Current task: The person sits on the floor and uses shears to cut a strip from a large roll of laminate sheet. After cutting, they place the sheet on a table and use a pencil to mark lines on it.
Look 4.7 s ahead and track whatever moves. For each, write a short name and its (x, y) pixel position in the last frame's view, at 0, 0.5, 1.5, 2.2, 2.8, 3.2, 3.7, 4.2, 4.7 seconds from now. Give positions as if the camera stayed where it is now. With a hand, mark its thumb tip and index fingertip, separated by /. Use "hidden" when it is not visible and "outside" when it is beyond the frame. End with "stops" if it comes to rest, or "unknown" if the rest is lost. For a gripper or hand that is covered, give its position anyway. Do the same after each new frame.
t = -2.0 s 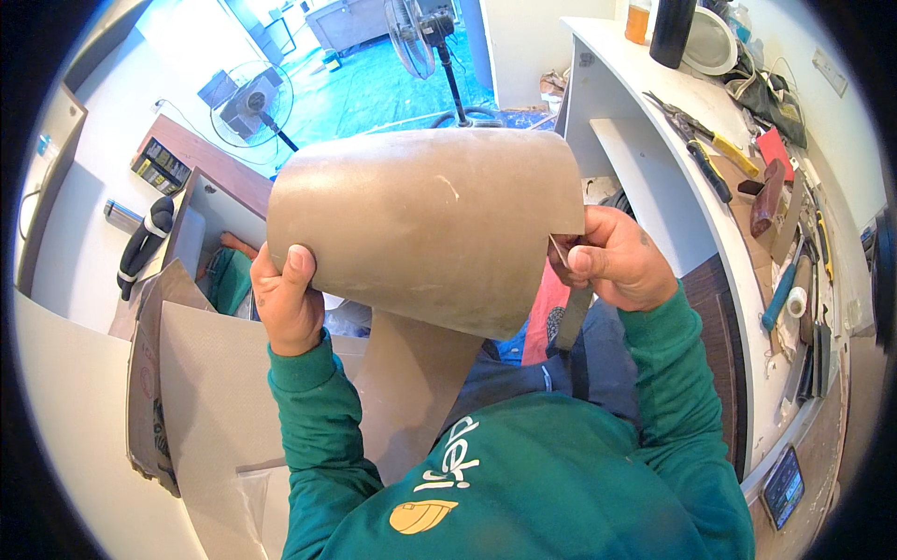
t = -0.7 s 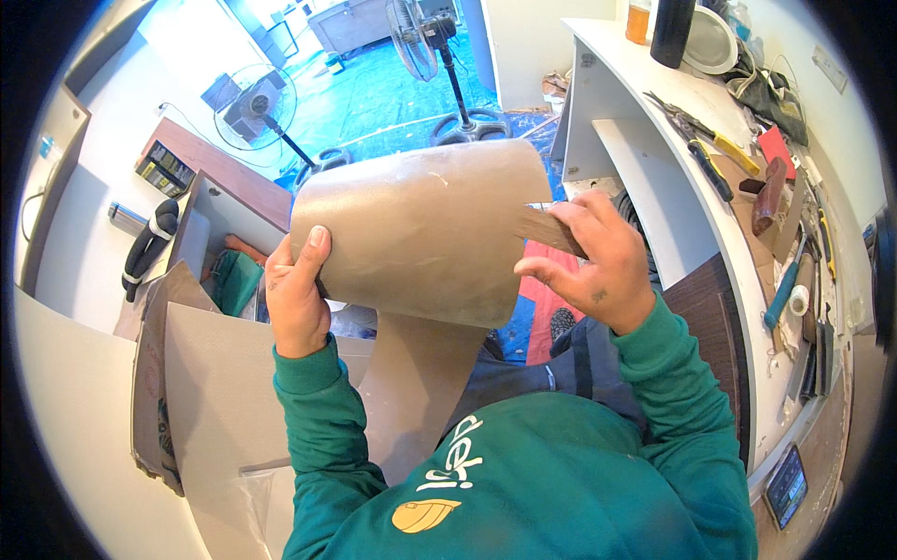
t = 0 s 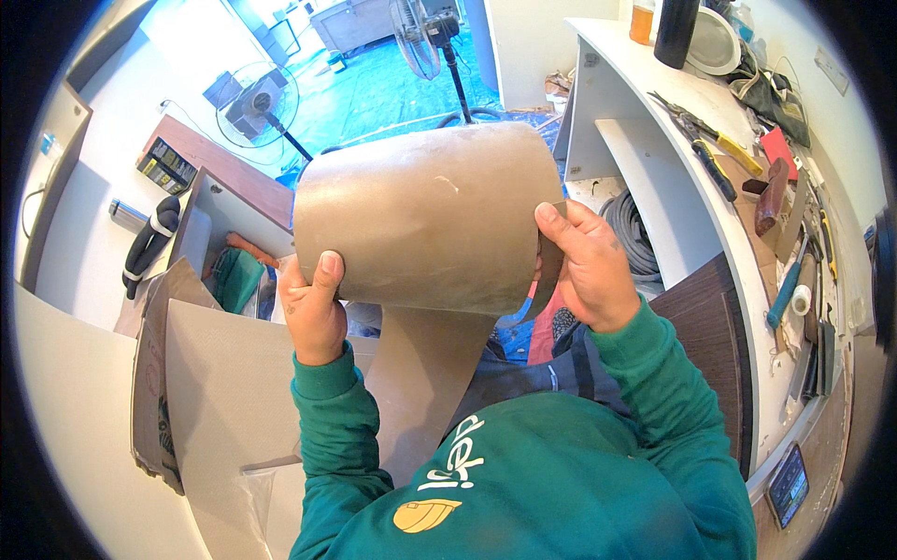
large brown laminate sheet: (423, 235) (344, 254) (406, 256) (406, 280) (421, 269) (421, 257) (422, 291) (453, 308) (432, 288)
narrow wood-grain laminate strip: (544, 287) (617, 265) (564, 263) (567, 228) (526, 46) (491, 201) (535, 216) (548, 231) (548, 287)
left hand: (327, 257)/(335, 230) (222, 247)/(232, 226) (316, 249)/(310, 226) (305, 257)/(297, 239) (310, 239)/(314, 223) (320, 216)/(336, 206) (366, 239)/(365, 228) (408, 288)/(408, 285) (405, 295)/(399, 305)
right hand: (545, 206)/(524, 219) (605, 193)/(596, 207) (586, 188)/(556, 173) (601, 180)/(584, 180) (636, 177)/(616, 118) (516, 273)/(504, 245) (587, 300)/(573, 271) (594, 287)/(585, 271) (571, 323)/(565, 309)

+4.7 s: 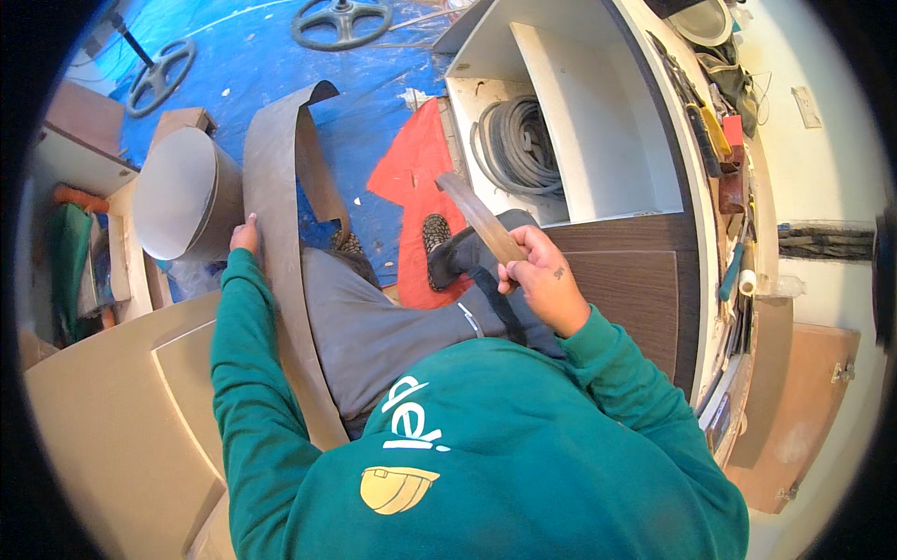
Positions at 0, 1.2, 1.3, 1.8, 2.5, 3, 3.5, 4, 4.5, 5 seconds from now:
large brown laminate sheet: (278, 196) (286, 20) stops
narrow wood-grain laminate strip: (476, 217) (478, 143) (485, 106) (501, 102) (522, 147) (470, 130) (377, 177) (386, 186) (391, 183) (438, 99)
left hand: (253, 214)/(245, 227) (413, 53)/(420, 59) (437, 22)/(442, 29) (476, 1)/(483, 9) (494, 24)/(496, 29) (458, 40)/(459, 43) (355, 89)/(354, 94) (368, 92)/(371, 98) (358, 68)/(368, 77) (350, 52)/(357, 62)
right hand: (508, 265)/(499, 246) (573, 236)/(568, 222) (586, 226)/(583, 216) (571, 260)/(569, 258) (570, 296)/(567, 295) (543, 290)/(540, 291) (534, 307)/(530, 303) (540, 295)/(536, 293) (534, 290)/(530, 289) (618, 171)/(613, 174)

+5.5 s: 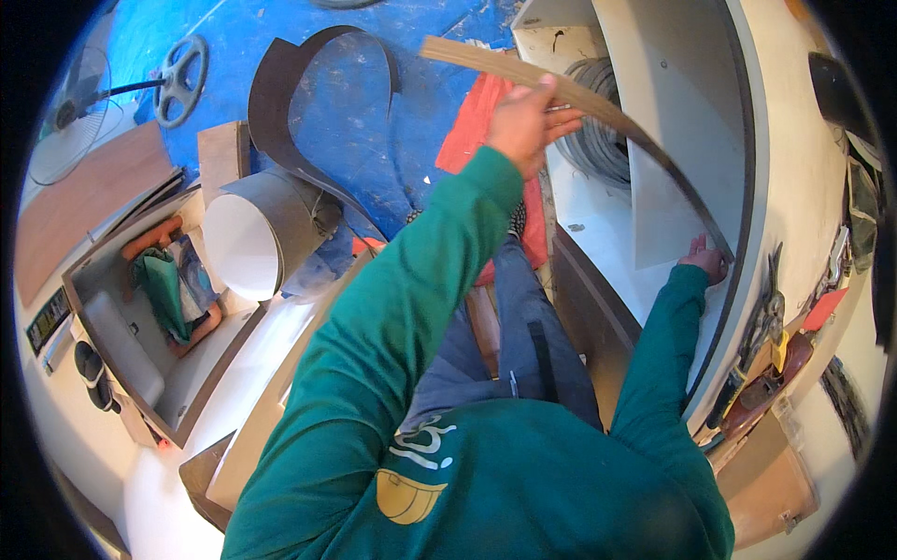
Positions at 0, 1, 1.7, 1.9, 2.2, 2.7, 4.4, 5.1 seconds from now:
narrow wood-grain laminate strip: (617, 119) (622, 144) (553, 155) (428, 67) (428, 67) (428, 67) (428, 67) (408, 140)
left hand: (544, 78)/(558, 89) (488, 287)/(477, 278) (464, 339)/(455, 320) (463, 339)/(455, 321) (466, 339)/(457, 321) (466, 338)/(458, 320) (440, 339)/(434, 326) (429, 334)/(423, 322)
right hand: (714, 247)/(715, 254) (531, 323)/(546, 302) (563, 264)/(568, 259) (581, 206)/(582, 205) (555, 239)/(557, 235) (525, 333)/(537, 305) (511, 177)/(516, 164) (491, 147)/(494, 142)

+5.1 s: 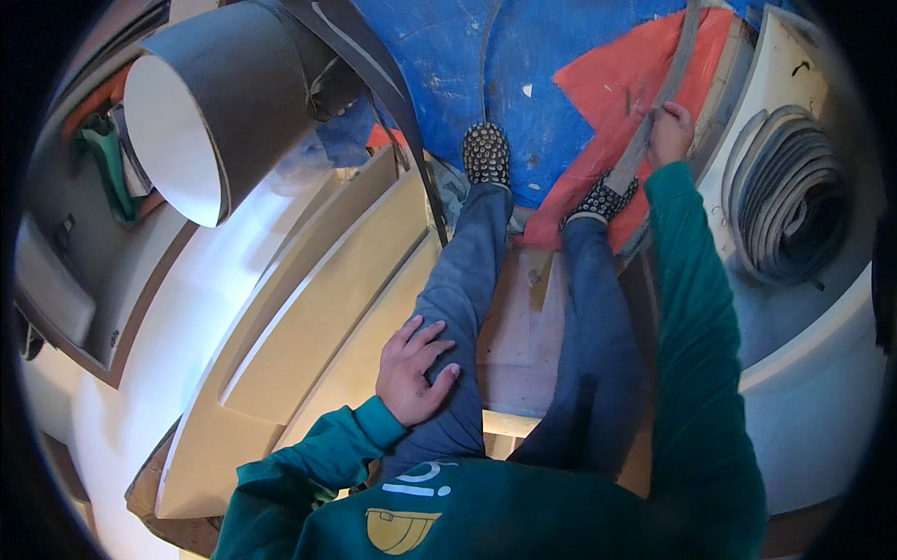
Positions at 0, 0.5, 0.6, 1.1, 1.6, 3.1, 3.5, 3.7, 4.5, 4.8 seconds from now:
large brown laminate sheet: (367, 56) (367, 56) (367, 56) (264, 16) hidden hidden hidden hidden hidden hidden
narrow wood-grain laminate strip: (670, 87) (406, 3) (374, 2) outside hidden hidden hidden hidden hidden hidden
left hand: (451, 371)/(449, 345) (451, 371)/(449, 347) (450, 371)/(447, 348) (468, 368)/(465, 344) (481, 320)/(481, 317) unknown
right hand: (649, 106)/(652, 100) (506, 31)/(501, 26) (491, 31)/(491, 26) (574, 33)/(567, 21) unknown

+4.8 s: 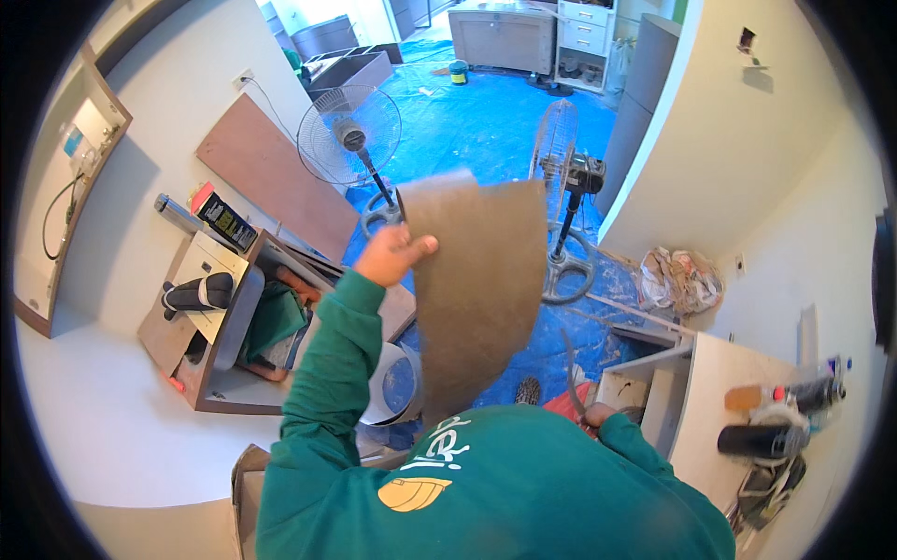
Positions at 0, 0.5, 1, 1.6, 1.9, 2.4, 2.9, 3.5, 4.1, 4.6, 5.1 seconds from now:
large brown laminate sheet: (474, 280) (445, 132) (441, 78) (465, 43) (462, 28) (456, 10) outside outside outside outside outside
narrow wood-grain laminate strip: (572, 375) (550, 329) (570, 318) (500, 233) (509, 208) hidden hidden (536, 30) (512, 14) (519, 33) outside
left hand: (431, 241)/(435, 234) (377, 43)/(377, 47) (403, 11)/(407, 15) outside outside outside outside outside outside unknown
right hand: (578, 421)/(577, 424) (582, 385)/(584, 389) (574, 353)/(572, 361) (508, 311)/(504, 316) (525, 268)/(520, 272) (530, 183)/(524, 184) (551, 127)/(547, 127) (530, 36)/(527, 39) (508, 13)/(508, 18) (515, 27)/(523, 29) outside

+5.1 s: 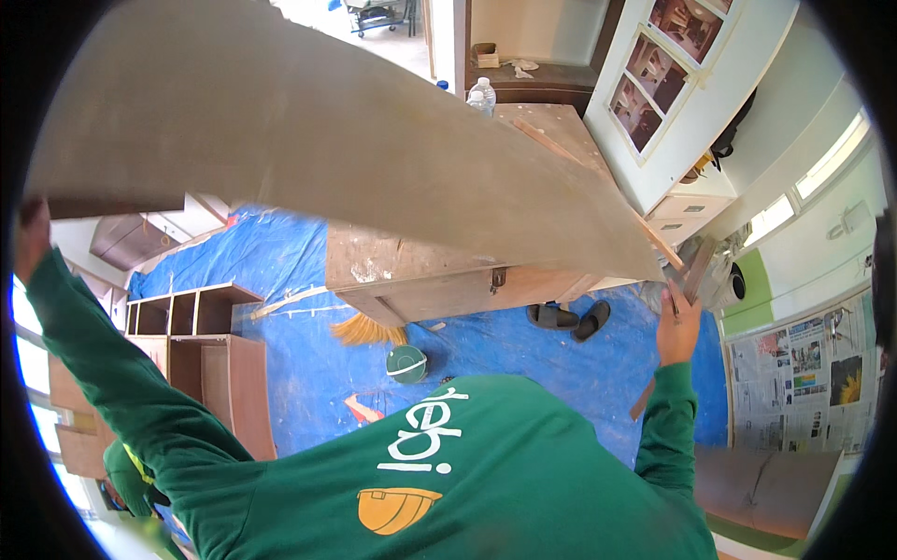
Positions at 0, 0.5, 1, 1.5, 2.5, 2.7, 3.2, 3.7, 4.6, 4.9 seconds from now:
large brown laminate sheet: (336, 147) (403, 268) (419, 266) (437, 267) (464, 268) (459, 270) (460, 275) (474, 260) (498, 257) (494, 257)
narrow wood-grain laminate strip: (680, 294) (573, 247) (582, 246) (580, 246) (534, 168) (527, 207) (497, 240) (492, 232) (488, 228) (480, 228)
right hand: (665, 292)/(671, 282) (559, 283)/(570, 267) (560, 286)/(576, 271) (549, 286)/(568, 269) (596, 235)/(582, 186) (587, 238)/(566, 228) (563, 241)/(546, 229) (550, 240)/(535, 218) (563, 264)/(557, 241) (564, 259)/(561, 235)

